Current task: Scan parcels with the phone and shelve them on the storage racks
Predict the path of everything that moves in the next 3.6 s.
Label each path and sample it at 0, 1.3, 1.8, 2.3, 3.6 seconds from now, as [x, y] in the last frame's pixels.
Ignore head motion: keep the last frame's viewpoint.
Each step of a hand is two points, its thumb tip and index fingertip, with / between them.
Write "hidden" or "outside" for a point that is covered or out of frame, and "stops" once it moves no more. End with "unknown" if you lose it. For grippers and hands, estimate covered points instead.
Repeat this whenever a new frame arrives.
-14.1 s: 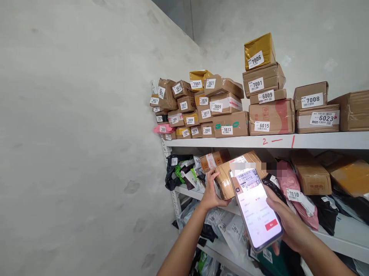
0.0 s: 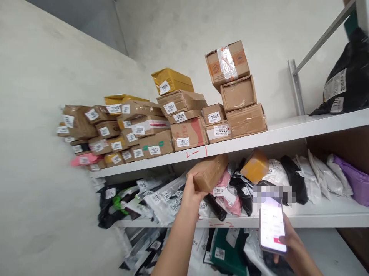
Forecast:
smartphone: [273, 222] [194, 270] [181, 269] [167, 269] [198, 274]
small narrow brown box: [210, 172] hidden hidden [215, 192] [216, 203]
right hand: [277, 239]/[275, 210] outside/[214, 241] unknown

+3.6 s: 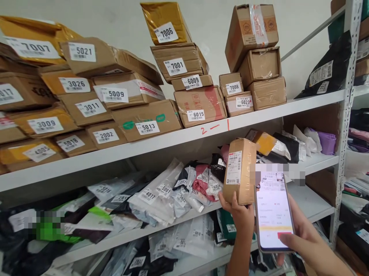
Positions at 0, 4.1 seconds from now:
smartphone: [273, 209] [302, 185]
small narrow brown box: [240, 172] [285, 91]
yellow taped parcel: [264, 142] [240, 144]
left hand: [248, 196]/[236, 193] [233, 141]/[232, 137]
right hand: [279, 233]/[276, 189] [308, 179]/[290, 175]

